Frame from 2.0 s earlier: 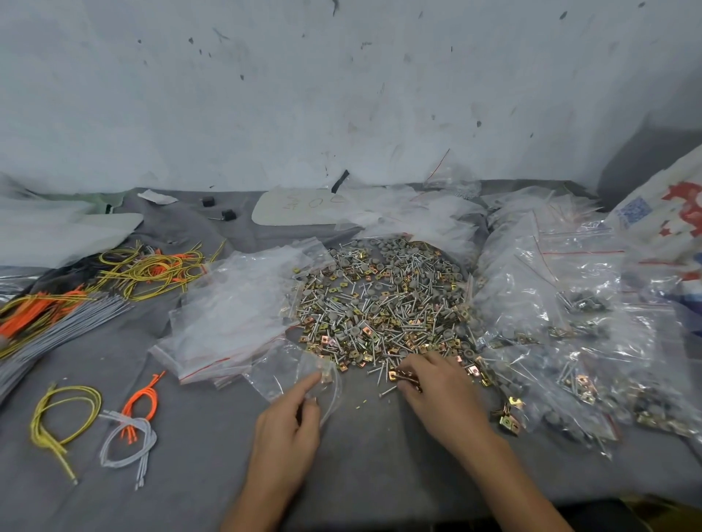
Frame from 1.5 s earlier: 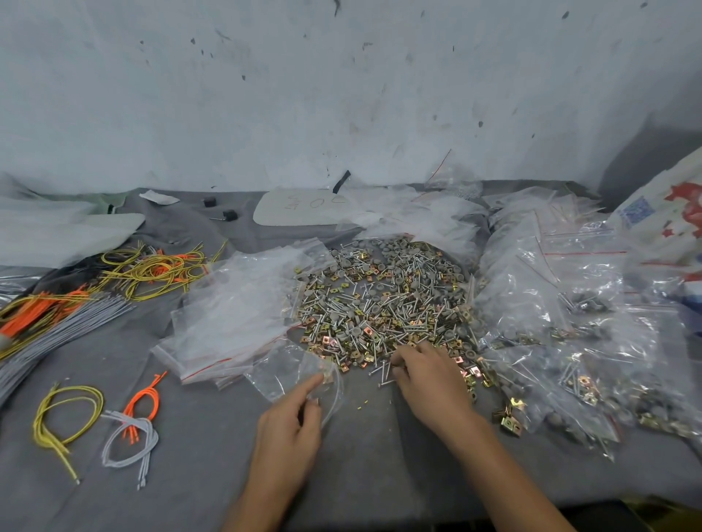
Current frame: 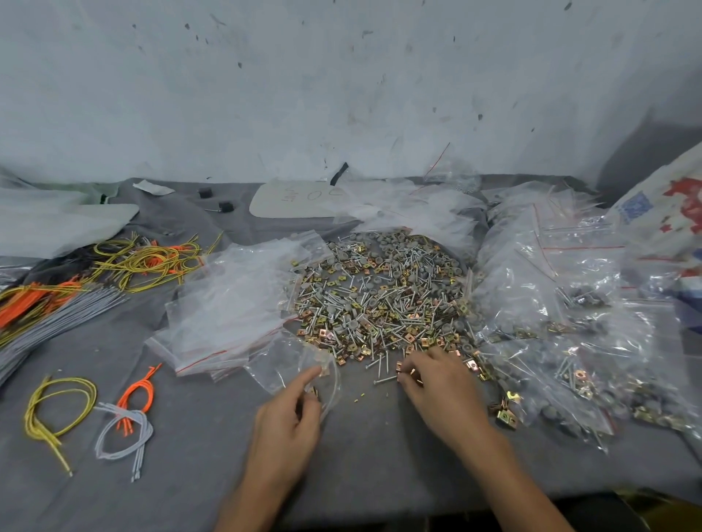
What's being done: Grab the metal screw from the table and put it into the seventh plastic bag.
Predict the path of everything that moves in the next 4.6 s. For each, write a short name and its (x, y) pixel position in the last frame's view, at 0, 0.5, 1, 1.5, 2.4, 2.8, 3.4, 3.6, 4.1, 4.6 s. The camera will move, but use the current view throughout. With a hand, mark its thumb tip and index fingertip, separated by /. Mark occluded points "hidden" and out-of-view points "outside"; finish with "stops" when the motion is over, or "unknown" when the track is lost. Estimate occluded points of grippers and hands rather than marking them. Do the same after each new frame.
left hand: (313, 395)/(331, 372) (313, 395)/(328, 364) (309, 396)/(322, 369) (313, 395)/(322, 371) (312, 398)/(316, 368) (310, 399)/(315, 369) (311, 397)/(315, 371) stops
right hand: (401, 370)/(403, 369) (401, 361)/(401, 362) (326, 386)/(327, 388) (394, 357)/(394, 356) (347, 359)/(345, 359) (364, 348)/(367, 341) (373, 350)/(373, 359) (372, 357)/(375, 369) (319, 395)/(313, 385) (360, 359)/(355, 352)

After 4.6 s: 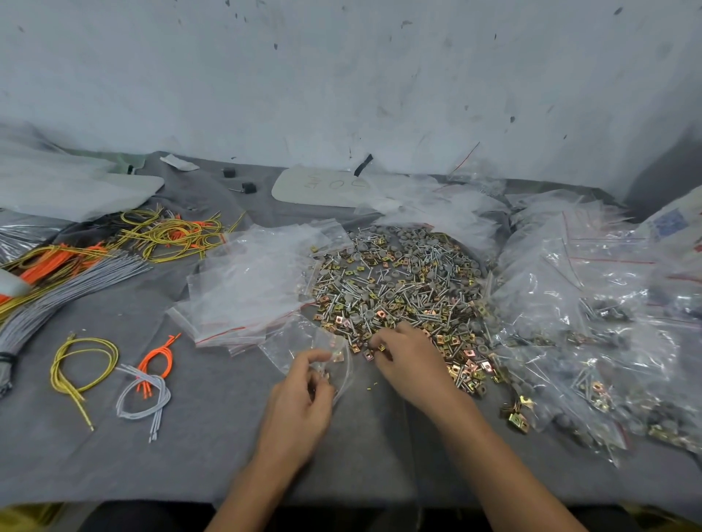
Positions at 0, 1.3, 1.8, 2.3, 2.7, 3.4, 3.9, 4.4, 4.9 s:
silver metal screw: (396, 372) (396, 372) (396, 372) (350, 384) (334, 384) stops
right hand: (374, 349)/(370, 342) (358, 313)/(380, 333) (376, 324)/(389, 338) (362, 394)/(370, 403) (365, 375)/(373, 379) (363, 392)/(357, 393) (384, 354)/(391, 356) (406, 353)/(417, 356) (414, 358)/(419, 362)

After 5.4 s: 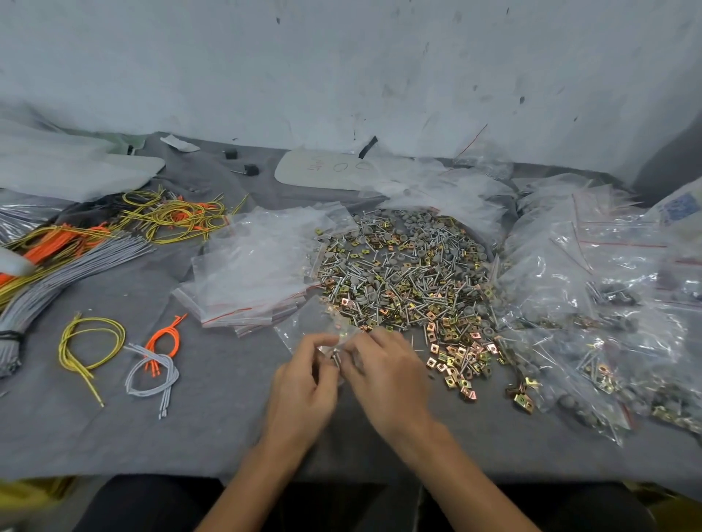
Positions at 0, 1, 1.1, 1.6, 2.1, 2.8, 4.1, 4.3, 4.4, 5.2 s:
silver metal screw: (412, 342) (412, 342) (412, 342) (397, 345) (381, 348) (343, 359) hidden hidden hidden hidden
right hand: (343, 356)/(346, 354) (347, 356)/(346, 350) (338, 352)/(341, 348) (401, 340)/(416, 344) (393, 352)/(401, 363) (376, 323)/(381, 331) (365, 374)/(364, 372) (343, 360)/(347, 359) (337, 355)/(342, 354) (363, 296)/(361, 296)

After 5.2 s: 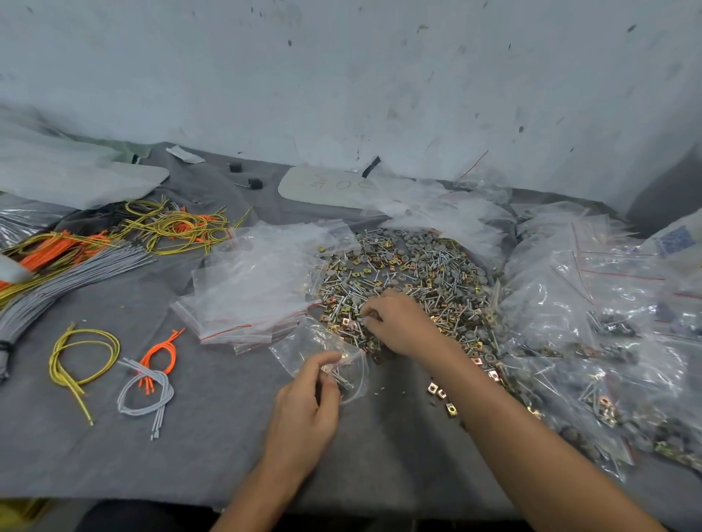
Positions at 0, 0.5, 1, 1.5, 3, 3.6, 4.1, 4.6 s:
right hand: (365, 317)/(363, 317) (372, 312)/(366, 312) (382, 322)/(369, 312) (382, 362)/(374, 349) (394, 327)/(391, 325) (408, 293)/(406, 303) (352, 390)/(361, 383) (408, 287)/(404, 287)

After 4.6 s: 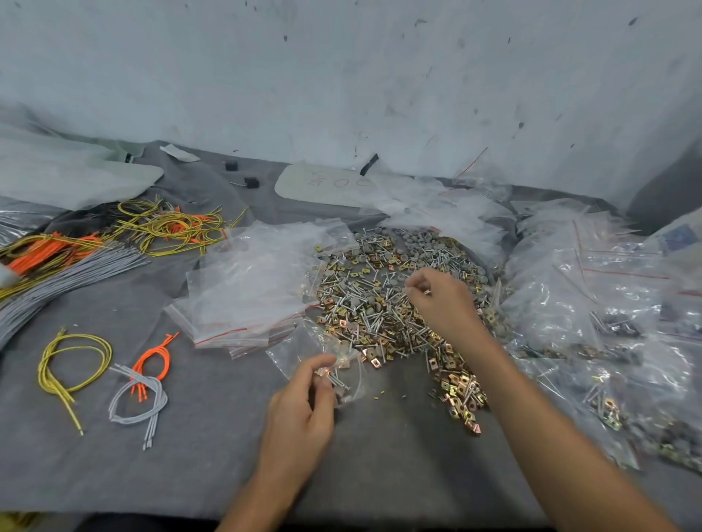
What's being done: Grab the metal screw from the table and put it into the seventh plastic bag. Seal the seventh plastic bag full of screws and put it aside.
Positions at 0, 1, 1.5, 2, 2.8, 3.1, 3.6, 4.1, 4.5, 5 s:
clear zip bag with screws: (314, 358) (315, 355) (314, 357) (309, 355) (329, 371) (348, 377) (359, 405) (381, 454) (384, 438) (468, 444)
left hand: (327, 380)/(337, 359) (324, 379)/(333, 357) (324, 381)/(336, 360) (327, 384)/(337, 362) (358, 435)/(346, 399) (329, 391)/(328, 386) (336, 356)/(340, 344) (367, 397)/(362, 380) (341, 395)/(329, 374) (442, 414)/(441, 393)
right hand: (407, 289)/(404, 288) (393, 283)/(392, 282) (396, 313)/(401, 309) (349, 377)/(350, 375) (368, 370)/(353, 342) (376, 355)/(359, 350) (401, 344)/(395, 303) (374, 387)/(380, 388) (464, 386)/(461, 391) (450, 446)/(451, 453)

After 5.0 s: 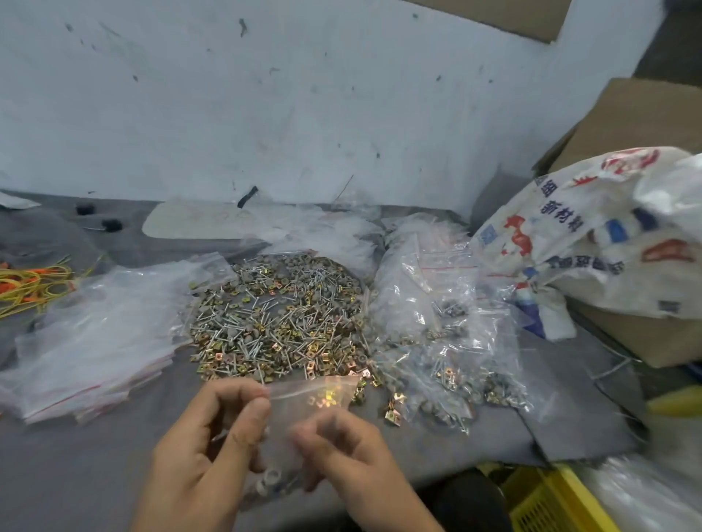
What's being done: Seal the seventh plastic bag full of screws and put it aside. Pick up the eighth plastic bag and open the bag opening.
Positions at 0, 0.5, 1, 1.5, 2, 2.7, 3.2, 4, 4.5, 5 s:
clear zip bag with screws: (298, 433) (510, 289) hidden hidden hidden hidden hidden hidden hidden hidden
empty clear zip bag: hidden hidden (105, 332) (116, 332) (169, 408) (149, 408) (134, 426) (146, 425) (145, 425) (152, 419)
silver metal screw: (206, 446) (206, 446) (206, 446) (206, 446) hidden hidden (180, 447) hidden hidden hidden
left hand: (265, 413)/(266, 395) (203, 441)/(215, 435) (129, 368)/(130, 350) (139, 348)/(141, 361) (213, 431)/(228, 415) (190, 430)/(210, 408) (165, 429)/(184, 417) (184, 429)/(206, 404) (181, 435)/(205, 404) (188, 426)/(191, 403)
right hand: (288, 440)/(294, 448) (510, 278)/(515, 287) (437, 314)/(437, 310) (237, 458)/(226, 455) (212, 419)/(227, 418) (205, 440)/(191, 427) (200, 455)/(178, 441) (314, 390)/(313, 384) (311, 382)/(309, 380) (256, 408)/(258, 406)

